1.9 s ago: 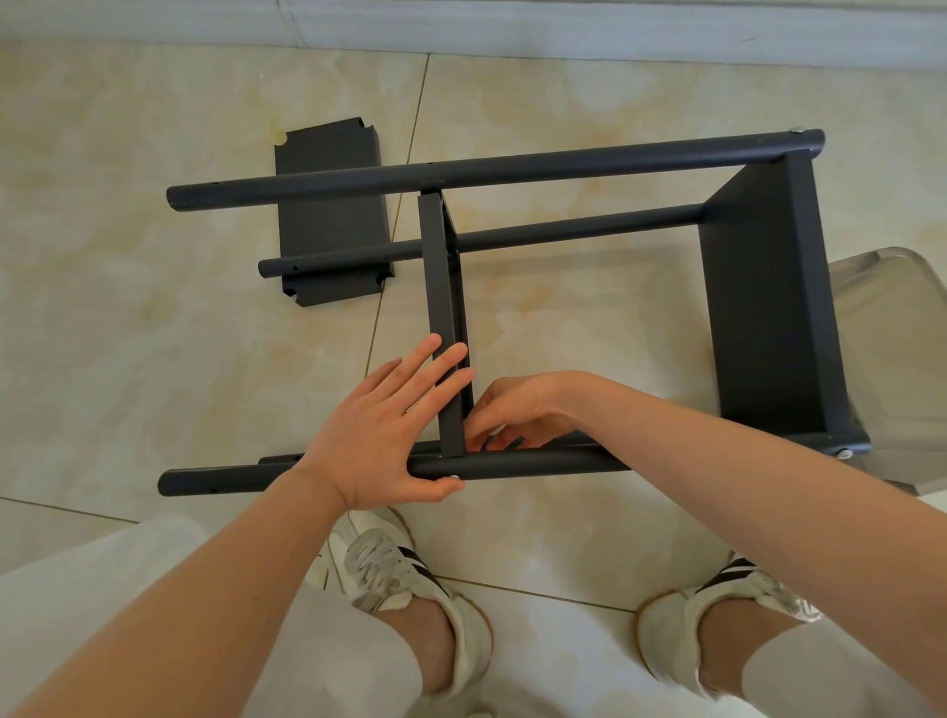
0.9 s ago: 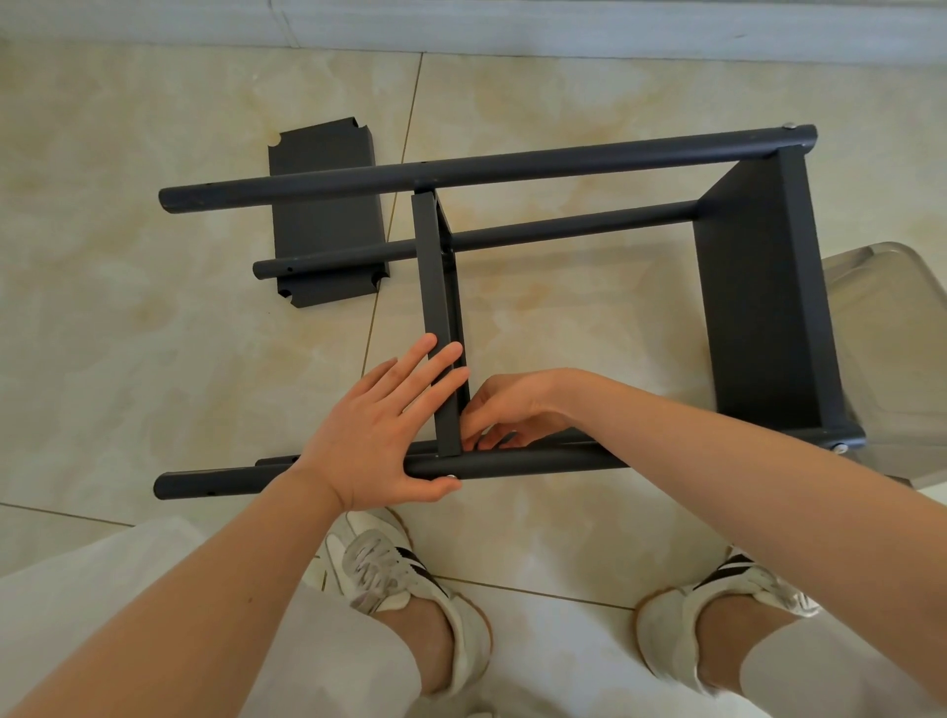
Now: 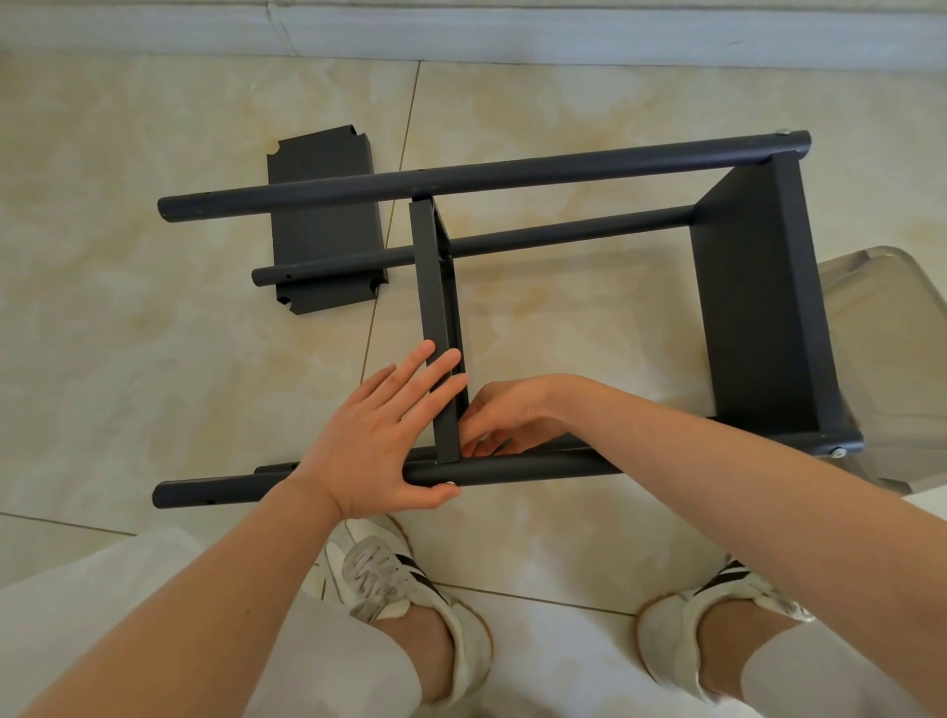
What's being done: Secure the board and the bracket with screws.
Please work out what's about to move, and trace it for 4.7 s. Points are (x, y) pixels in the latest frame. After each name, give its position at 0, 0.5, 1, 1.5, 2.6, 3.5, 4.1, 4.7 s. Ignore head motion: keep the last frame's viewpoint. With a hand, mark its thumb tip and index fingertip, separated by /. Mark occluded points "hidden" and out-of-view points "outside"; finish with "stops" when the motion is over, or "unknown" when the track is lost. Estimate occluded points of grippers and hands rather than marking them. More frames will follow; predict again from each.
left hand: (463, 479)/(463, 367) (464, 479)/(463, 369) (465, 479)/(464, 368) (466, 476)/(464, 367) (465, 477)/(463, 368) (466, 476)/(457, 367) (415, 477)/(417, 468) (397, 451)/(375, 436)
right hand: (450, 452)/(447, 458) (449, 448)/(445, 456) (452, 447)/(449, 453) (456, 444)/(457, 454) (456, 447)/(450, 456) (465, 447)/(463, 456) (511, 470)/(469, 445) (509, 458)/(469, 437)

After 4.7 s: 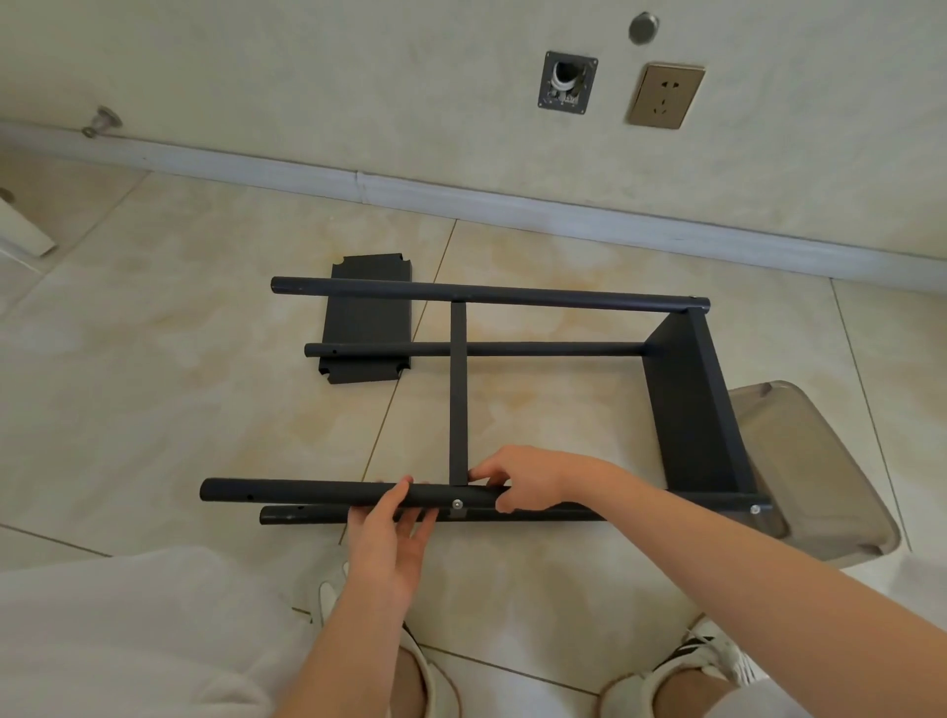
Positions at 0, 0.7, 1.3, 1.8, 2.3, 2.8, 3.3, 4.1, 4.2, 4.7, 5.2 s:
black metal shelf rack: (459, 391) (462, 392) (437, 330) (458, 258) (540, 251) (604, 249) (644, 260) (660, 277) (664, 277) (639, 274) (627, 282)
left hand: (412, 487)/(393, 477) (413, 478)/(376, 459) (387, 343)/(339, 313) (397, 244)/(356, 151) (402, 252)/(400, 153) (444, 248)/(439, 161) (456, 253)/(444, 198) (625, 387)/(613, 422) (719, 398)/(682, 420) (714, 354)/(760, 387) (710, 373)/(718, 403)
right hand: (501, 500)/(469, 485) (506, 488)/(492, 492) (481, 411)/(462, 397) (618, 243)/(611, 227) (731, 198)/(757, 149) (835, 226)/(843, 184) (846, 298)/(863, 224) (853, 330)/(837, 308) (869, 326)/(843, 305) (862, 329)/(848, 305) (843, 328)/(840, 307)

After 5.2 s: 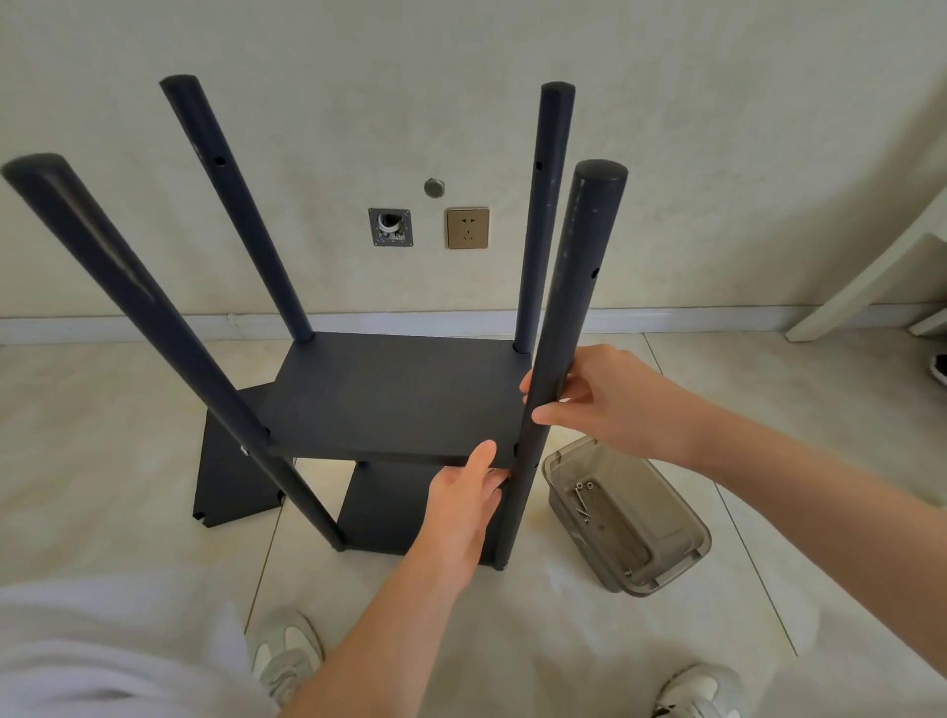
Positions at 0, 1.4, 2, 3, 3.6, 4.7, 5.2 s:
left hand: (495, 448)/(501, 471) (521, 479)/(511, 473) (524, 479)/(515, 462) (521, 484)/(515, 471) (521, 485)/(513, 470) stops
right hand: (528, 407)/(519, 394) (571, 523)/(588, 515) (532, 590)/(546, 573) (543, 590)/(535, 560) (551, 595)/(553, 591) (563, 593)/(574, 587) (568, 607)/(562, 599)

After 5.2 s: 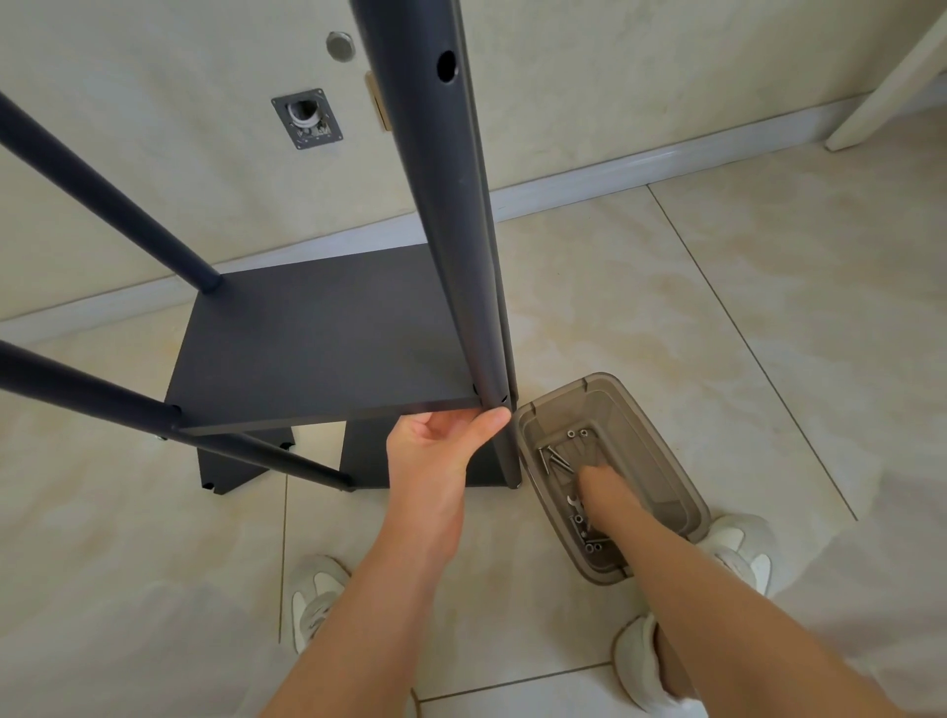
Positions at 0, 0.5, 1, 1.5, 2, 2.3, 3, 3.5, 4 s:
translucent gray plastic bin: (611, 471) (599, 471) (624, 418) stops
long silver screw: hidden hidden hidden (568, 383) (527, 415) (524, 421) (511, 422) (514, 418) hidden
left hand: (502, 414)/(488, 403) (504, 416)/(482, 406) (506, 414)/(498, 400) (502, 409)/(484, 390) (447, 372)/(471, 393) (440, 373)/(480, 400) (451, 376)/(475, 394) stops
right hand: (595, 502)/(588, 495) (550, 417)/(559, 431) (601, 380)/(616, 396) (587, 387)/(576, 394) (537, 428)/(543, 426) (525, 437)/(534, 436) (513, 422)/(522, 419) (513, 420)/(521, 421) (507, 413)/(521, 412)

